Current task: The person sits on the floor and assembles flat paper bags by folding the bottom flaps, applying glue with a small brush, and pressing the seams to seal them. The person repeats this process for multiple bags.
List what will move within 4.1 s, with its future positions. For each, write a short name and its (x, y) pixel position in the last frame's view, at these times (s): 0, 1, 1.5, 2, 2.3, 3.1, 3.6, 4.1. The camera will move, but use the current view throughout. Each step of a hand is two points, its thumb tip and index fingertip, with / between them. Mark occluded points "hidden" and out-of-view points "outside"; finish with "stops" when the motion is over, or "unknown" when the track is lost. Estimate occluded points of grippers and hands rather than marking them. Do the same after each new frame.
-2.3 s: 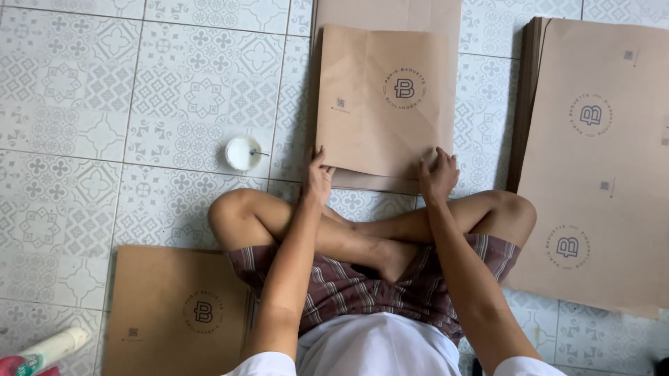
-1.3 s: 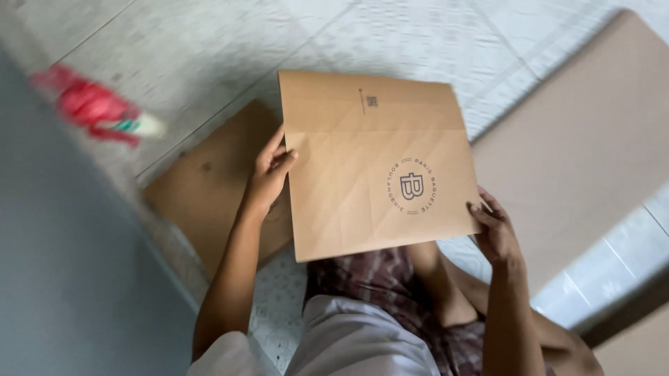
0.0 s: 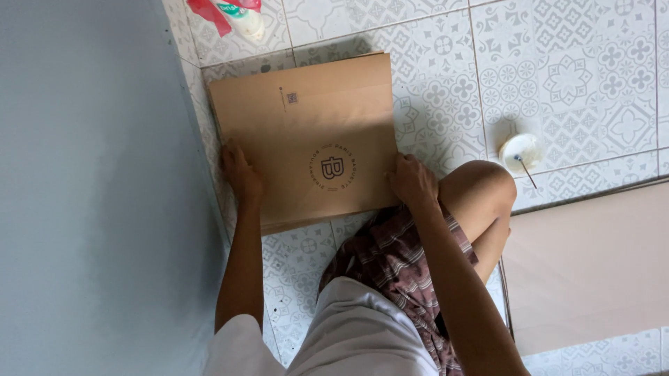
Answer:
folded brown paper bag with logo: (308, 141) (319, 129) stops
creased brown paper bag sheet with logo: (596, 266) (596, 266) (596, 266) (596, 266) (635, 272) (565, 346) (504, 294) (514, 296)
left hand: (241, 141)/(227, 135) (340, 166)/(363, 141) (581, 253)/(600, 249) (512, 224)/(508, 209) (536, 236)/(542, 223) (486, 298)/(479, 288) (524, 209)/(529, 193) (531, 216)/(537, 198)
right hand: (387, 174)/(400, 157) (446, 204)/(452, 195) (566, 350)/(577, 359) (539, 334)/(543, 341) (559, 353)/(570, 357) outside (571, 351)/(571, 355) (578, 354)/(583, 356)

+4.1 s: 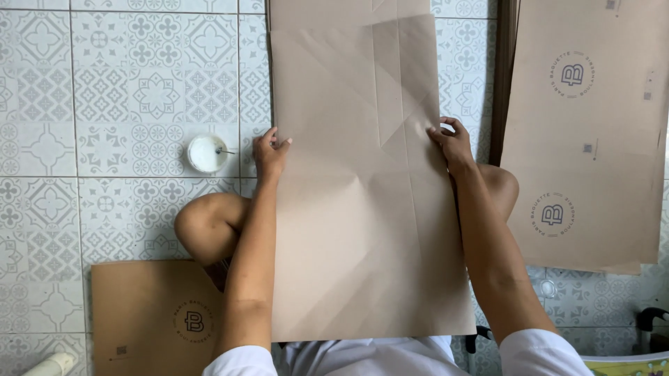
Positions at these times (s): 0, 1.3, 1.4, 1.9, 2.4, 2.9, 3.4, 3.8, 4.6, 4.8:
creased brown paper bag sheet with logo: (361, 175) (378, 119) (379, 120) (370, 163) (385, 192) (385, 271) (406, 241) (397, 172) (386, 159) (374, 176)
left hand: (288, 140)/(274, 128) (244, 50)/(228, 31) (238, 50)/(228, 35) (197, 86)/(199, 99) (205, 147)/(210, 143) (236, 241)/(203, 202) (233, 231)/(218, 230) (212, 159)/(210, 126) (252, 143)/(242, 131) (260, 147)/(252, 140)
right hand: (430, 128)/(438, 120) (520, 49)/(530, 33) (530, 50)/(553, 36) (533, 99)/(534, 94) (547, 134)/(561, 151) (588, 217)/(558, 186) (600, 214)/(634, 189) (609, 164)/(636, 144) (564, 133)/(584, 105) (458, 174)/(515, 102)

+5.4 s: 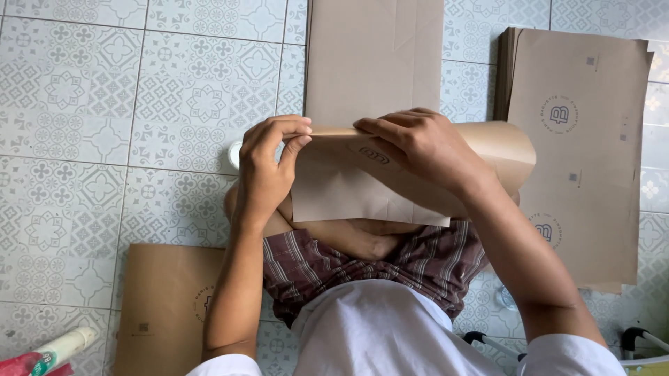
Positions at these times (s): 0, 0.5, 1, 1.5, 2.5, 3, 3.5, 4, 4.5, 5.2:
creased brown paper bag sheet with logo: (392, 169) (391, 164) (395, 171) (386, 158) (386, 150) (379, 145) (381, 137) (380, 121) (373, 113) (372, 125)
left hand: (310, 134)/(309, 137) (320, 131)/(320, 131) (374, 135)/(374, 134) (326, 124)/(323, 127) (323, 112)/(315, 111) (286, 92)/(280, 97) (281, 75)/(277, 81) (287, 57)/(283, 61) (292, 59)/(289, 35) (305, 153)/(310, 149)
right hand: (375, 138)/(362, 124) (400, 138)/(383, 129) (390, 141)/(383, 131) (470, 124)/(471, 124) (394, 115)/(394, 115) (481, 104)/(478, 107) (510, 93)/(496, 95) (507, 80)/(504, 80) (499, 63)/(487, 45) (439, 170)/(437, 163)

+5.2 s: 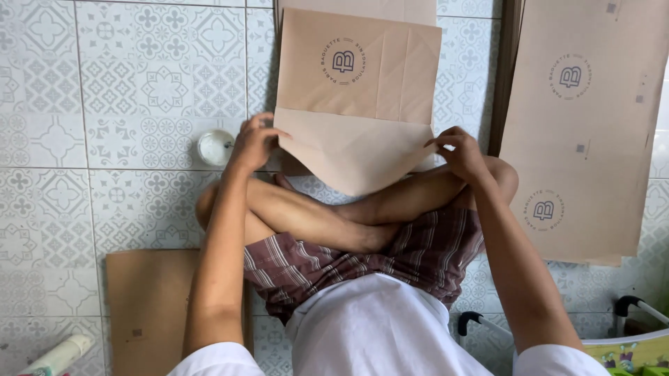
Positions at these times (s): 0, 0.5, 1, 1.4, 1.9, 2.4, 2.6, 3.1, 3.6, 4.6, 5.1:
creased brown paper bag sheet with logo: (355, 104) (360, 111) (355, 110) (356, 104) (368, 91) (367, 92) (372, 88) (369, 84) (367, 83) stops
left hand: (281, 141)/(287, 137) (276, 123)/(263, 95) (296, 147)/(296, 120) (301, 145)/(282, 106) (308, 136)/(303, 143) (317, 143)/(312, 147) (318, 144)/(315, 150) (311, 140)/(300, 137) (307, 145)/(292, 132) (303, 143)/(294, 133) (294, 126)/(283, 124)
right hand: (432, 150)/(430, 143) (460, 119)/(477, 105) (375, 153)/(381, 122) (354, 145)/(332, 131) (367, 138)/(351, 131) (327, 142)/(336, 138) (323, 137)/(340, 136) (315, 142)/(330, 138) (312, 145)/(326, 139) (323, 138)/(333, 138) (332, 133)/(341, 137)

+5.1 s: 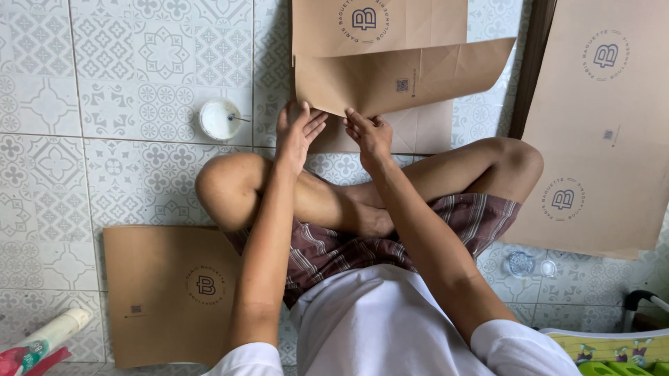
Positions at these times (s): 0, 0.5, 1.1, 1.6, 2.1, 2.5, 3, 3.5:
creased brown paper bag sheet with logo: (383, 52) (374, 57) (371, 52) (357, 54) (358, 52) (355, 51) (364, 56) (368, 53)
left hand: (305, 99)/(293, 97) (315, 112)/(304, 111) (318, 100)/(313, 105) (319, 110)/(305, 106) (321, 110)/(305, 107) (318, 109)/(300, 104) (312, 114)/(291, 84) (318, 118)/(315, 92)
right hand: (347, 108)/(356, 114) (352, 111)/(363, 115) (365, 110)/(373, 111) (402, 108)/(410, 115) (415, 106)/(423, 113) (438, 103)/(439, 111) (434, 108)/(454, 76) (392, 140)/(392, 106)

